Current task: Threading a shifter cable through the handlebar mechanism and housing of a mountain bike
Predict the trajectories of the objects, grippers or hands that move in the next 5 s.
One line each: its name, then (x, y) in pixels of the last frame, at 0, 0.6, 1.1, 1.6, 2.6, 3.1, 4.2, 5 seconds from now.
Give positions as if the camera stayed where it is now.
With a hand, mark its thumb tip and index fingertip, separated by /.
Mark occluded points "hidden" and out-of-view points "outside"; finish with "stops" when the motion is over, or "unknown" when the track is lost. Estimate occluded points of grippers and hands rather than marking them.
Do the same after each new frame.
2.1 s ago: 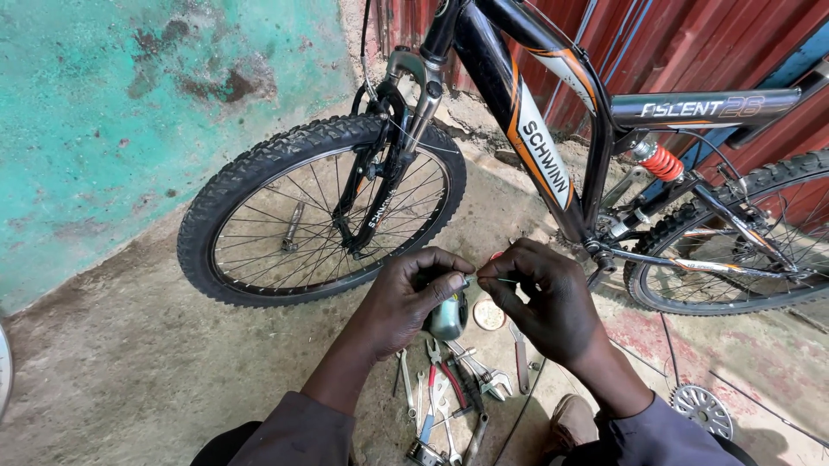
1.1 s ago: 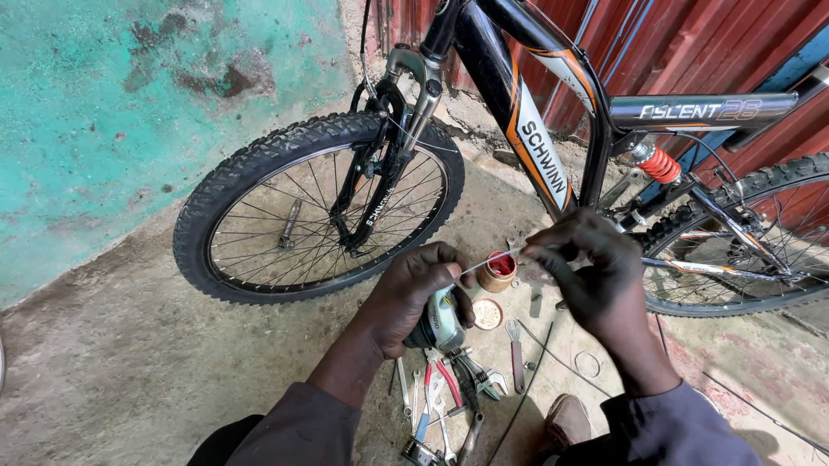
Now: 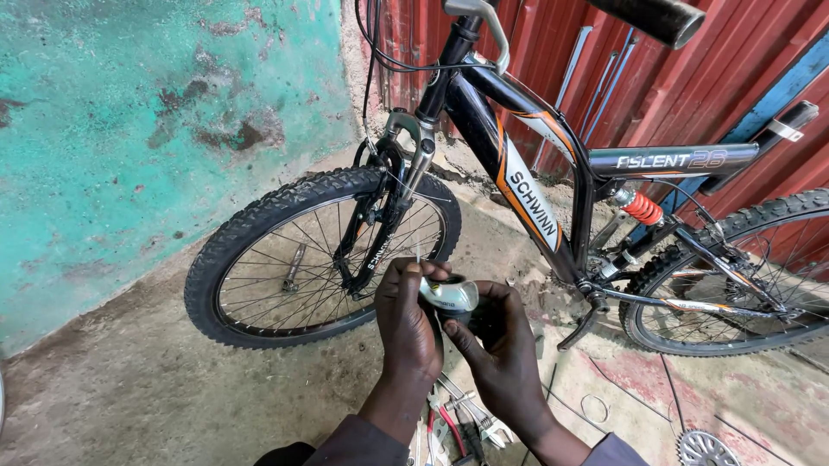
silver and black twist shifter: (451, 300) (472, 302) (476, 321) (471, 335) (481, 361) (471, 374) (454, 346) (450, 341)
thin steel shifter cable: (418, 255) (433, 238) (459, 255) (469, 258) (504, 269) (481, 272) (423, 250) (403, 251)
left hand: (419, 268)/(428, 274) (432, 268)/(448, 274) (453, 274)/(467, 286) (456, 272)/(468, 293) (487, 299)/(496, 309) (474, 294)/(479, 312) (418, 264)/(432, 275) (399, 264)/(412, 275)
right hand: (449, 323)/(467, 292) (464, 318)/(480, 278) (475, 322)/(476, 307) (460, 343)/(477, 345) (462, 412)/(487, 403) (458, 424)/(475, 413) (436, 373)/(461, 371) (431, 359)/(452, 356)

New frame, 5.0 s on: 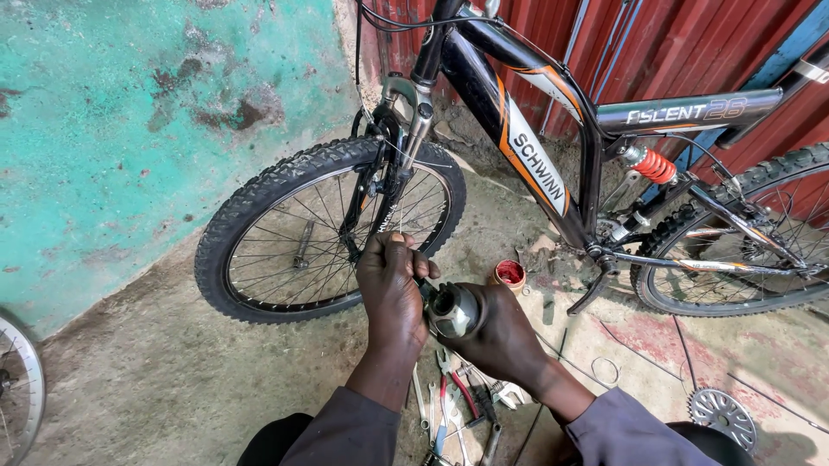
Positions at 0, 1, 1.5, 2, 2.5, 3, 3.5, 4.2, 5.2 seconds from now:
silver and black twist shifter: (451, 311) (446, 319) (448, 314) (449, 315) (469, 304) (475, 309) (471, 314) (471, 311) (491, 290)
thin steel shifter cable: (400, 223) (400, 230) (394, 227) (400, 270) (409, 238) (417, 242) (411, 252) (432, 244) (447, 231)
left hand: (396, 236)/(410, 246) (395, 241)/(410, 251) (393, 239)/(405, 247) (388, 230)/(402, 241) (427, 250)/(447, 254) (447, 265)/(426, 284) (439, 278)/(427, 286) (455, 274)/(432, 289) (476, 295)/(466, 251)
right hand: (432, 328)/(453, 325) (450, 334)/(460, 337) (436, 332)/(438, 289) (436, 335)/(450, 292) (447, 323)/(466, 280) (451, 329)/(472, 285) (450, 336)/(469, 290) (452, 334)/(470, 288) (470, 307)/(498, 269)

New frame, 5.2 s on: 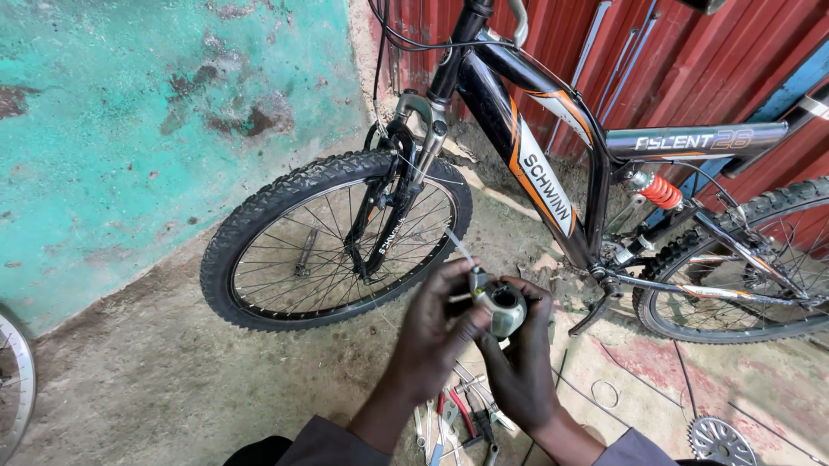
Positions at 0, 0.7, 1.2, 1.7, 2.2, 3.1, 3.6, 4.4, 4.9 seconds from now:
silver and black twist shifter: (501, 308) (459, 318) (462, 330) (467, 334) (461, 335) (451, 327) (457, 337) (468, 334) (462, 330)
thin steel shifter cable: (460, 247) (492, 300) (508, 320) (524, 326) (527, 323) (516, 322) (514, 323) (522, 319) (515, 322)
left hand: (488, 313)/(478, 268) (485, 333)/(487, 284) (490, 339)/(485, 299) (492, 342)/(491, 303) (482, 334)/(495, 312) (481, 328)/(481, 314) (486, 333)/(485, 321) (491, 335)/(494, 312) (492, 322)/(493, 308)
right hand: (479, 324)/(508, 286) (504, 308)/(504, 310) (500, 321)/(507, 307) (503, 323)/(506, 320) (508, 323)/(505, 324) (497, 326)/(495, 324) (497, 330)/(501, 331) (503, 326)/(504, 327) (499, 321)/(500, 329)

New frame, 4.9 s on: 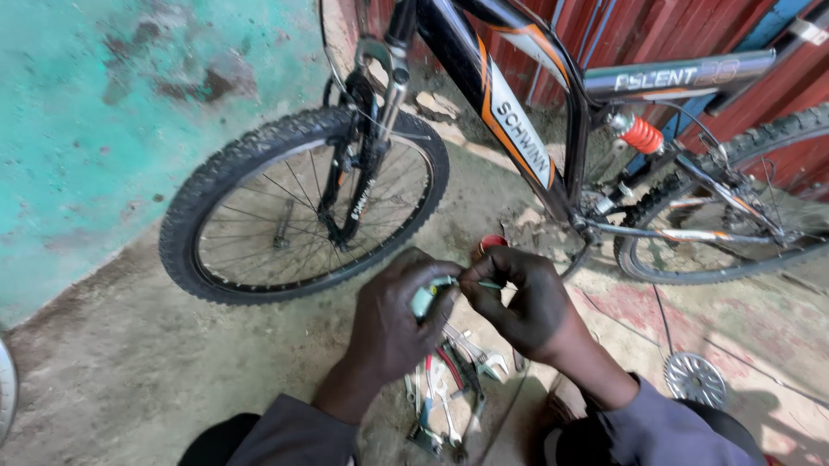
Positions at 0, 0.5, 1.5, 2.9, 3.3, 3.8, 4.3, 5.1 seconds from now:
silver and black twist shifter: (426, 298) (432, 294) (275, 220) (438, 201) (575, 85) outside outside outside
thin steel shifter cable: (483, 285) (484, 283) (459, 180) hidden hidden hidden hidden hidden
left hand: (456, 287)/(459, 272) (458, 283)/(468, 271) (263, 184)/(257, 175) (399, 208)/(398, 200) (497, 89)/(504, 96) outside outside outside
right hand: (466, 284)/(468, 293) (464, 287)/(470, 290) (674, 189)/(673, 198) (465, 197)/(464, 184) (589, 117)/(623, 74) outside outside outside

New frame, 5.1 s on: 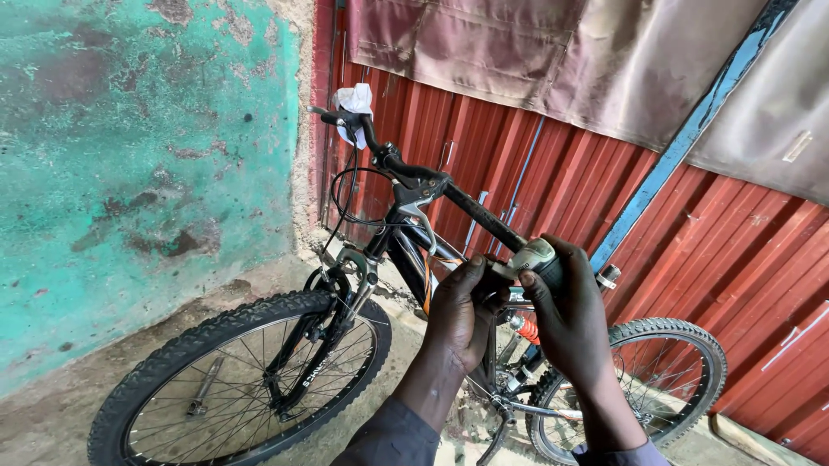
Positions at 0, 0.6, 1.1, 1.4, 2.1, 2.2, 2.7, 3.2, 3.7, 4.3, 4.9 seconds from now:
silver and black twist shifter: (535, 260) (534, 260) (526, 257) (533, 259) (521, 241) (519, 239) (522, 236) (517, 236) (523, 240) (523, 241) (515, 236)
thin steel shifter cable: hidden hidden (467, 238) (468, 220) (467, 206) (463, 205) (470, 202) (467, 203) (473, 209) (472, 207) (465, 204)
left hand: (480, 258)/(492, 264) (445, 277)/(418, 239) (400, 156)/(404, 151) (449, 167)/(443, 186) (450, 169)/(442, 194) (449, 165)/(455, 184) (448, 164)/(452, 172) (442, 156)/(456, 177) stops
right hand: (527, 272)/(541, 243) (529, 266)/(546, 235) (513, 270)/(533, 235) (533, 270)/(534, 246) (510, 250)/(523, 226) (507, 256)/(518, 236) (509, 250)/(522, 243) (509, 247)/(517, 230) (508, 260)/(525, 214) (498, 242)/(504, 222) (486, 233)/(506, 221)

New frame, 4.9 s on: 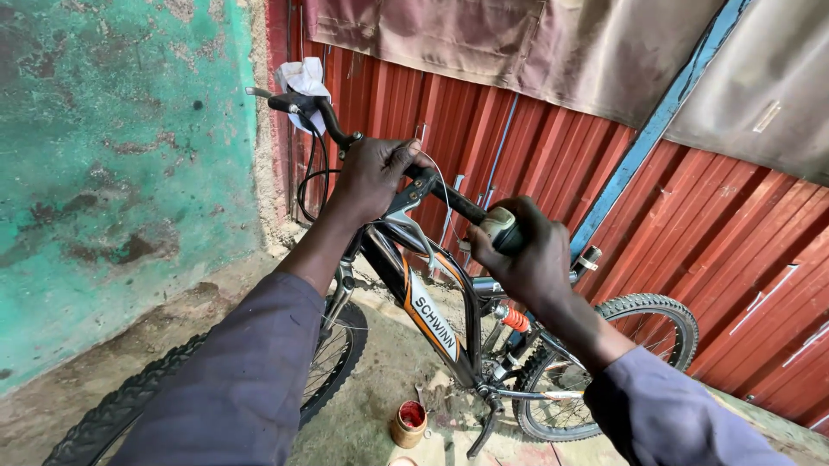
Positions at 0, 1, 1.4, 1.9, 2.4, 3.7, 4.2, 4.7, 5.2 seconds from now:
silver and black twist shifter: (500, 229) (490, 236) (490, 236) (490, 236) (489, 221) (494, 232) (482, 228) (500, 228) (495, 225)
left hand: (421, 145)/(433, 163) (437, 162)/(411, 187) (431, 160)/(408, 186) (433, 153)/(411, 184) (428, 154)/(409, 185) (431, 153)/(409, 184) (430, 153)/(409, 183) (437, 150)/(419, 183) (441, 152)/(425, 185)
right hand: (471, 230)/(492, 215) (804, 359)/(805, 377) outside/(809, 213) (588, 162)/(496, 173) (474, 232)/(490, 217) (501, 122)/(495, 113) (497, 245)/(493, 210) (479, 269)/(483, 229) (476, 256)/(487, 226)

